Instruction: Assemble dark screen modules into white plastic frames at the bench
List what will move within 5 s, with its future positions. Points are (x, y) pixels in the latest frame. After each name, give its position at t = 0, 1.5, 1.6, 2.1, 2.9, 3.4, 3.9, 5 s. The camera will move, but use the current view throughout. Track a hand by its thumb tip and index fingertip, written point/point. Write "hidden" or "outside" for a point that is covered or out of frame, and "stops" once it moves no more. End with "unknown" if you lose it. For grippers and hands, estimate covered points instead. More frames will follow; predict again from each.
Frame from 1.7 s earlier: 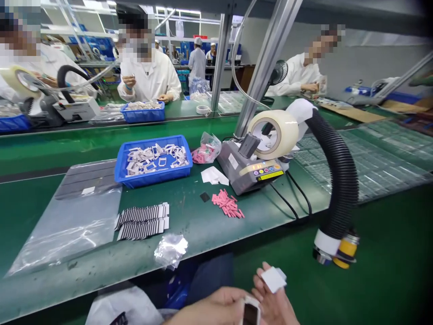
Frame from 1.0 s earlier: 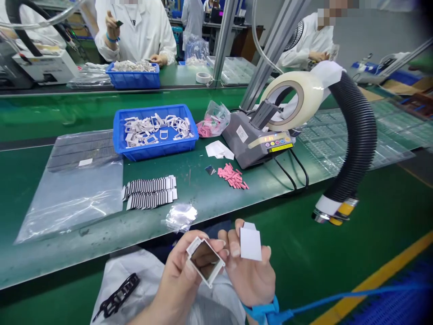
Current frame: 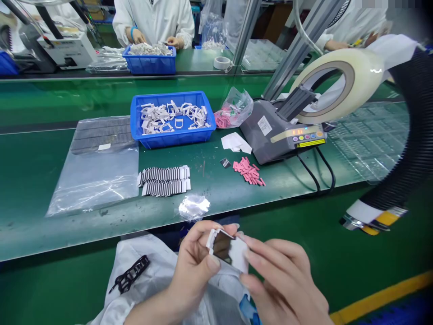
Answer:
white plastic frame with dark screen: (225, 247) (220, 236) (220, 237) (220, 240) (217, 237) (218, 238) (215, 234) (236, 245)
white backlight panel: (238, 254) (220, 235) (220, 236) (220, 239) (217, 237) (218, 238) (215, 234) (235, 244)
pink connector strip: hidden (263, 180) (259, 179) (267, 179) (233, 245) (225, 253) (225, 246) hidden
left hand: (219, 258)/(219, 228) (214, 233)/(220, 219) (213, 232)/(220, 219) (212, 236)/(220, 221) (211, 235)/(219, 221) (215, 240)/(220, 224) (211, 238)/(213, 220) (230, 260)/(246, 251)
right hand: (244, 265)/(244, 256) (265, 179)/(262, 181) (265, 179)/(260, 180) (272, 182)/(270, 184) (244, 236)/(242, 244) (240, 248)/(233, 251) (229, 247)/(228, 242) (243, 252)/(250, 241)

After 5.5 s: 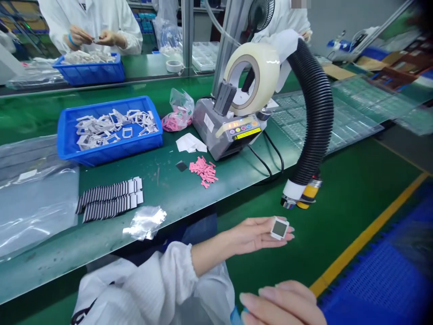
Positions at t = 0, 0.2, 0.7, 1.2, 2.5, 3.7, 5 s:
white plastic frame with dark screen: (279, 228) (284, 223) (233, 225) (193, 216) (164, 214) (162, 230) (121, 251)
left hand: (274, 222)/(284, 220) (280, 219)/(291, 215) (233, 220)/(232, 217) (187, 212)/(193, 205) (155, 211)/(165, 199) (147, 223)/(174, 218) (111, 245)/(135, 233)

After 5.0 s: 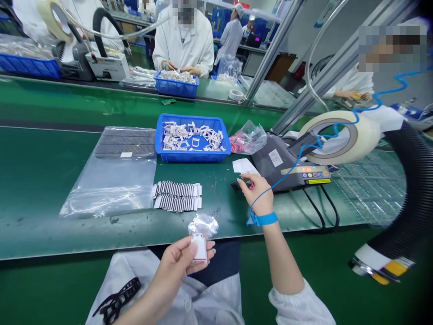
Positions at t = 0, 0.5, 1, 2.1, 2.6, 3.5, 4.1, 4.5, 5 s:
white plastic frame with dark screen: (199, 248) (183, 261) hidden (221, 175) stops
white backlight panel: (199, 248) (183, 261) hidden (221, 175) stops
pink connector strip: (199, 261) (179, 275) hidden hidden hidden hidden hidden hidden hidden
dark screen module: (236, 186) (236, 186) (236, 186) (236, 186) (237, 188) (215, 257) (218, 272) (177, 230) (189, 246)
left hand: (199, 241)/(206, 236) (180, 253)/(189, 250) unknown
right hand: (239, 178)/(239, 177) (213, 152)/(214, 152) (211, 154)/(211, 152) (248, 191)/(247, 187) (231, 182)/(237, 186) (224, 250)/(232, 255) (229, 251)/(227, 261) (216, 229)/(214, 236) (201, 246)/(197, 235)

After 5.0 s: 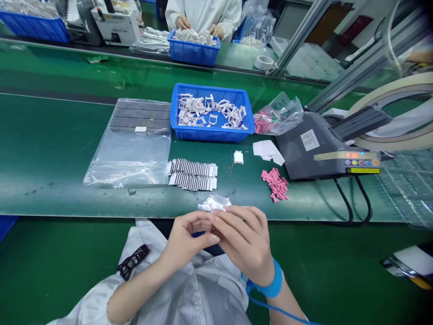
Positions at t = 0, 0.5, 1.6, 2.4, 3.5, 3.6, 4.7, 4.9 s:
dark screen module: (207, 224) (223, 244) (226, 245) (225, 232) (259, 188) (273, 196) (249, 233) (237, 232)
white plastic frame: hidden hidden hidden hidden (233, 121) (247, 160) (246, 233) (237, 232)
left hand: (216, 235)/(215, 220) (220, 247)/(236, 244) (236, 265)/(232, 237) (230, 220)/(238, 211) (235, 125)/(233, 126) (246, 165)/(251, 154) (230, 242)/(238, 198) (229, 241)/(229, 205)
right hand: (218, 226)/(216, 216) (232, 253)/(237, 242) (235, 233)/(234, 241) (240, 249)/(227, 218) (264, 194)/(261, 186) (276, 203)/(274, 192) (251, 250)/(256, 214) (238, 243)/(240, 222)

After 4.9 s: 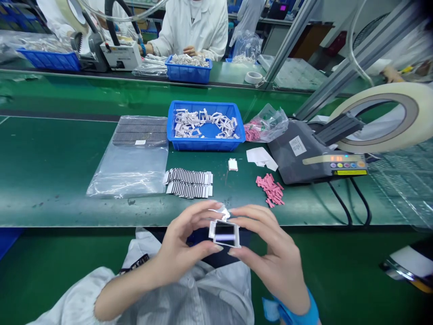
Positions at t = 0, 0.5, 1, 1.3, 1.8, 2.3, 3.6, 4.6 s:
dark screen module: (225, 234) (178, 218) (183, 226) (185, 226) (186, 249) (197, 263) (188, 246) (256, 260)
white plastic frame: (225, 234) (178, 218) (183, 226) (185, 226) (186, 249) (197, 263) (188, 246) (256, 260)
white backlight panel: hidden (208, 190) (206, 186) (204, 189) (209, 236) (210, 242) (203, 232) (291, 259)
left hand: (218, 244)/(217, 208) (170, 214)/(180, 206) (176, 221)/(189, 215) (177, 220)/(190, 214) (173, 234)/(201, 240) (188, 257)/(210, 259) (179, 232)/(196, 238) (249, 250)/(256, 251)
right hand: (226, 245)/(228, 224) (205, 195)/(209, 187) (205, 190)/(205, 182) (207, 194)/(208, 187) (209, 247)/(212, 226) (201, 259)/(202, 230) (227, 223)/(226, 227) (311, 269)/(279, 242)

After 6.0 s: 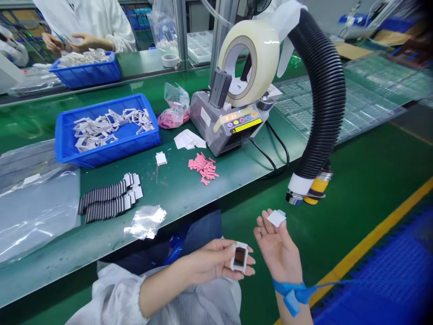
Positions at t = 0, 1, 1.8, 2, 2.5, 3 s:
dark screen module: (239, 257) (103, 269) (95, 272) hidden hidden hidden
white plastic frame: (239, 257) (103, 271) (112, 272) (114, 269) (133, 253) (136, 256)
white backlight panel: (276, 218) (155, 239) (114, 272) (115, 267) (134, 252) (136, 256)
left hand: (236, 247)/(250, 251) (84, 275)/(117, 246) (86, 287)/(112, 250) (99, 281)/(121, 249) (120, 252)/(143, 234) (126, 252)/(146, 236)
right hand: (281, 218)/(269, 211) (163, 235)/(149, 243) (131, 283)/(123, 275) (123, 282)/(124, 275) (196, 200)/(199, 194) (198, 192)/(193, 191)

